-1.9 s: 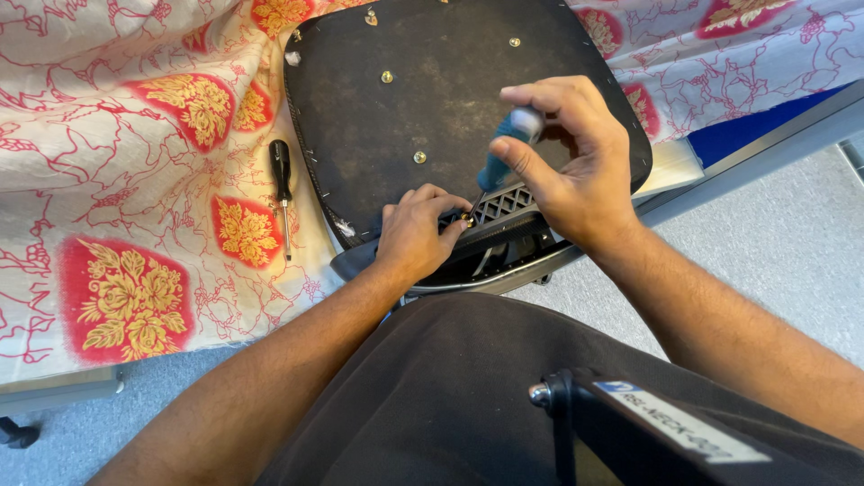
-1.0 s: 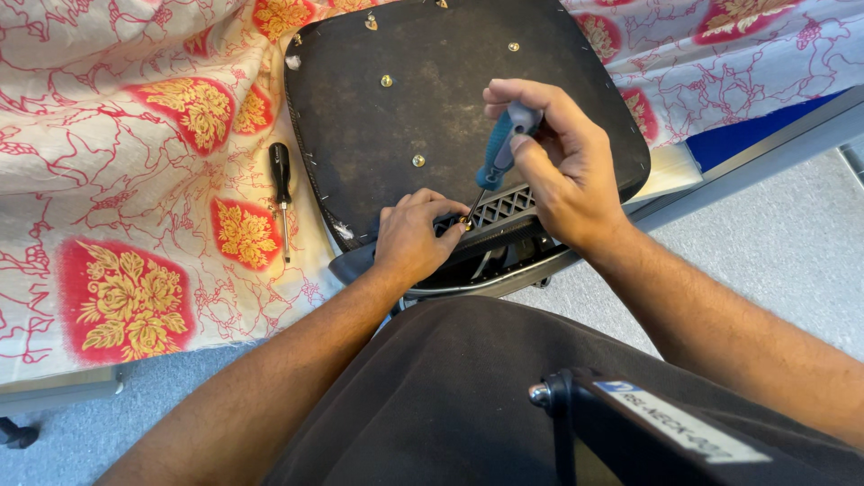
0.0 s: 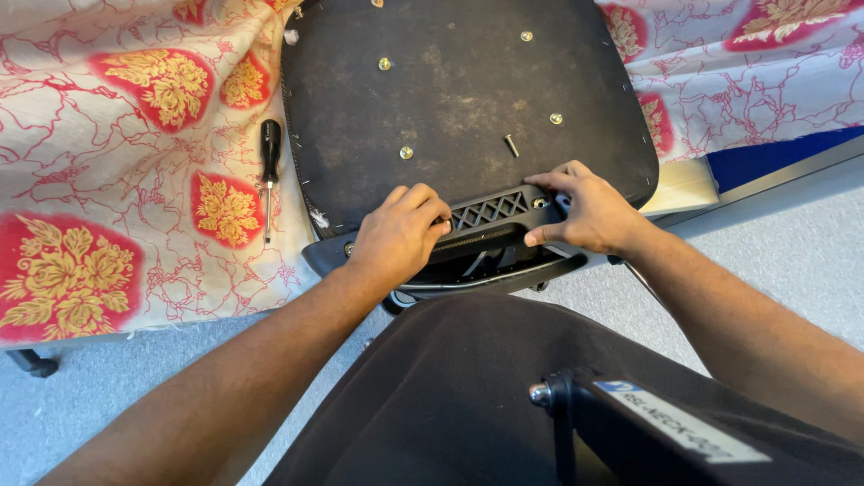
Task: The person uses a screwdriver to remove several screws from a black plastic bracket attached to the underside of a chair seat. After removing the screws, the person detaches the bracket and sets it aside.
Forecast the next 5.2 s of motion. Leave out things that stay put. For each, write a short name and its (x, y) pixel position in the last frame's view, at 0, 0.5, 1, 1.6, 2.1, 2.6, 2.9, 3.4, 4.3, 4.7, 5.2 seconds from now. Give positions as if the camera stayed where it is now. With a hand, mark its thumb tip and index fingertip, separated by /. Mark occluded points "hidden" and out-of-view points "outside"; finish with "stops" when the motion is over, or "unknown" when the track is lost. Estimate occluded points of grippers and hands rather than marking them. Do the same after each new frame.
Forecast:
teal-handled screwdriver: (614, 257) (604, 253) (471, 179) (450, 181) (439, 179) (445, 181) (444, 176) (440, 173) (442, 170) stops
brass screw: hidden hidden (437, 235) (422, 232) (415, 234) (416, 232) (416, 233) (417, 232) (416, 231) (431, 227) (430, 229)
left hand: (448, 225)/(446, 217) (439, 233)/(432, 223) (446, 251)/(435, 225) (447, 250)/(435, 222) (448, 253)/(435, 223) (447, 251)/(435, 222) (448, 251)/(435, 222) (447, 250)/(434, 221) (445, 246)/(434, 221) (439, 236)/(436, 220) (437, 235)/(437, 220)
right hand: (530, 246)/(530, 185) (515, 217)/(522, 175) (495, 70)/(490, 130) (452, 90)/(463, 141) (445, 151)/(457, 115) (439, 153)/(446, 108) (447, 152)/(450, 101) (438, 147)/(443, 92) (450, 138)/(437, 84) (446, 140)/(437, 86) (456, 127)/(464, 53)

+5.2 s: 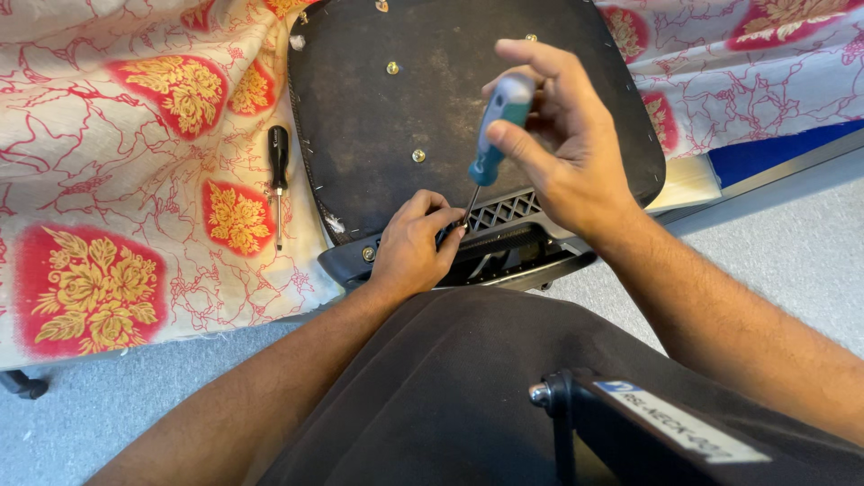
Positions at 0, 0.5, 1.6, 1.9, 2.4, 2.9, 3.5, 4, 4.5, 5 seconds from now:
teal-handled screwdriver: (486, 162) (621, 232) (613, 252) stops
left hand: (462, 233)/(461, 217) (461, 229)/(456, 222) (468, 224)/(444, 223) (463, 230)/(445, 223) (459, 229)/(457, 213) (464, 231)/(447, 223) (458, 233)/(453, 224) (467, 227)/(447, 223) (460, 230)/(453, 220) (457, 230)/(455, 218)
right hand: (499, 123)/(511, 50) (581, 166)/(582, 138) (547, 203)/(555, 175) stops

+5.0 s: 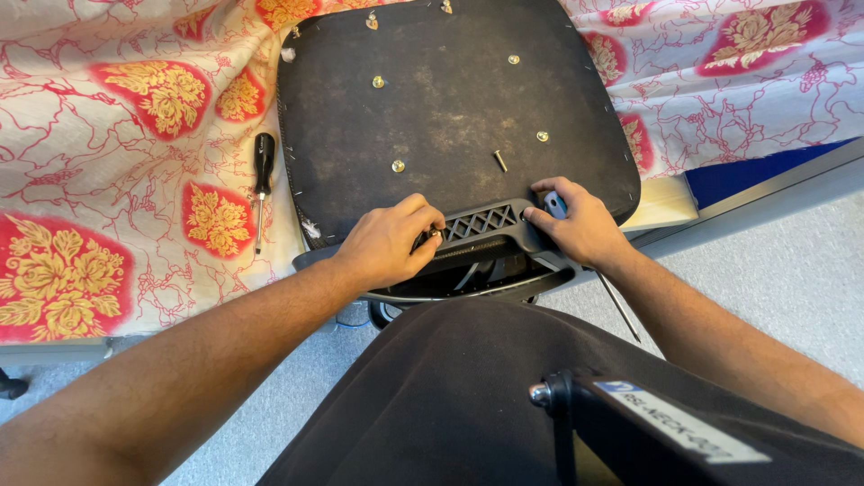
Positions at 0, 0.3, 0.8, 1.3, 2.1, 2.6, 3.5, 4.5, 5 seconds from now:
right hand: (525, 214)/(538, 189) (525, 215)/(537, 191) (525, 214)/(538, 189) (525, 214)/(538, 190) (539, 200)/(536, 189) (541, 197)/(537, 190) (538, 200)/(537, 190) stops

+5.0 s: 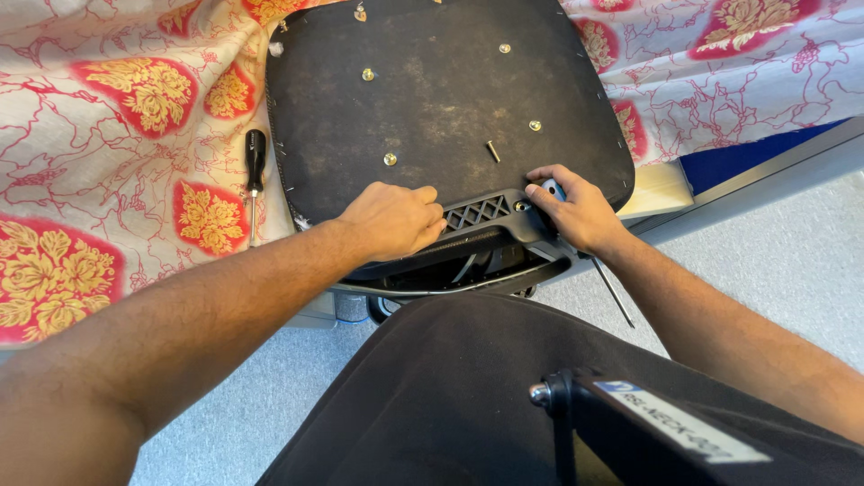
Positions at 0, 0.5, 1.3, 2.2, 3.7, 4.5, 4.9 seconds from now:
teal-handled screwdriver: (587, 250) (588, 248) (588, 248) (588, 249) (313, 226) (278, 232) (262, 253)
brass screw: hidden hidden (432, 225) (437, 175) hidden (276, 195) (276, 195)
left hand: (447, 225)/(429, 225) (440, 227)/(423, 225) (439, 238)/(439, 214) (441, 158)/(419, 170) (324, 265)/(316, 251) (327, 258)/(320, 248) (331, 258)/(326, 248)
right hand: (529, 191)/(531, 177) (527, 191)/(532, 178) (528, 192)/(533, 177) (526, 194)/(533, 178) (313, 142)/(323, 189) (252, 173)/(271, 206) (244, 211)/(253, 235)

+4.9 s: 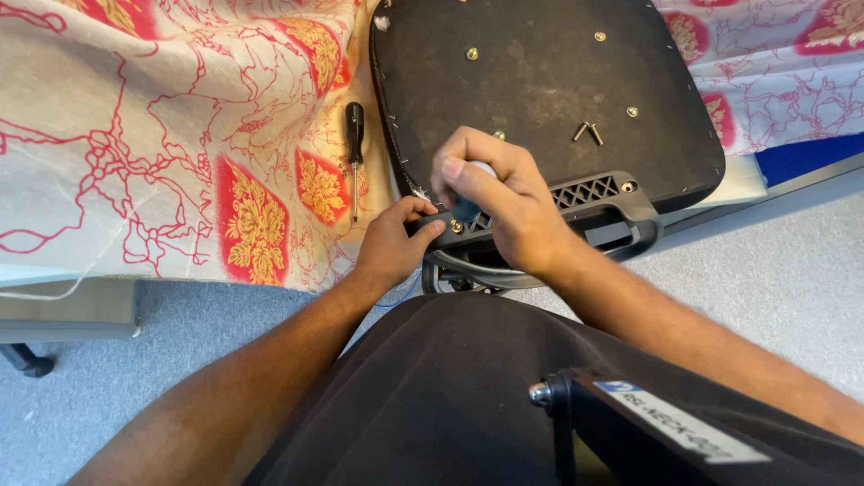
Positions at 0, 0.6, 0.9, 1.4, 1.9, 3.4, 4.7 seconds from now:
teal-handled screwdriver: (467, 205) (463, 196) (464, 196) (453, 194) (443, 182) (439, 175) (437, 173)
brass screw: (456, 227) (444, 233) (445, 233) (448, 230) (439, 224) (432, 223) (431, 224)
left hand: (440, 226)/(433, 217) (456, 215)/(462, 196) (468, 218)/(466, 189) (465, 215)/(476, 190) (457, 206)/(461, 179) (431, 205)/(447, 173) (431, 253)/(422, 205)
right hand: (463, 162)/(454, 188) (454, 133)/(457, 165) (451, 140)/(447, 159) (441, 180)/(427, 134) (446, 167)/(440, 119) (454, 139)/(446, 99) (445, 155)/(446, 100)

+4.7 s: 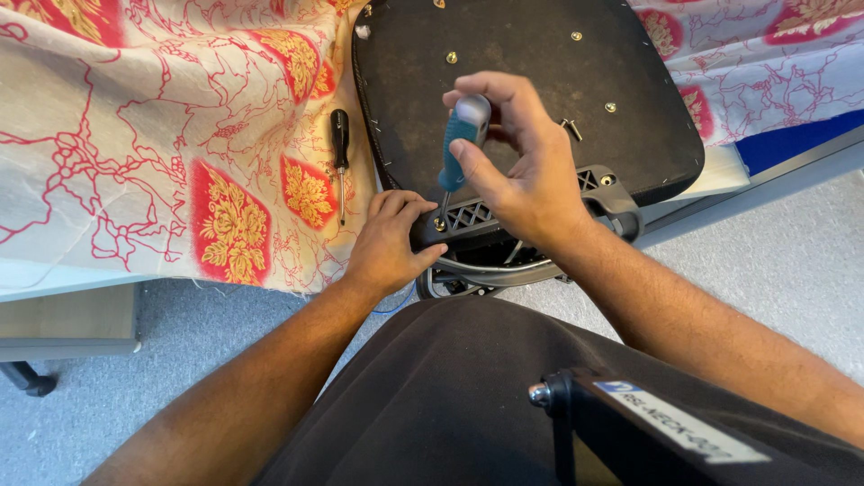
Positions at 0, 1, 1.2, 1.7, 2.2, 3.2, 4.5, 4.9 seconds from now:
left hand: (442, 253)/(430, 206) (441, 253)/(430, 207) (442, 252)/(430, 208) (440, 236)/(432, 209) stops

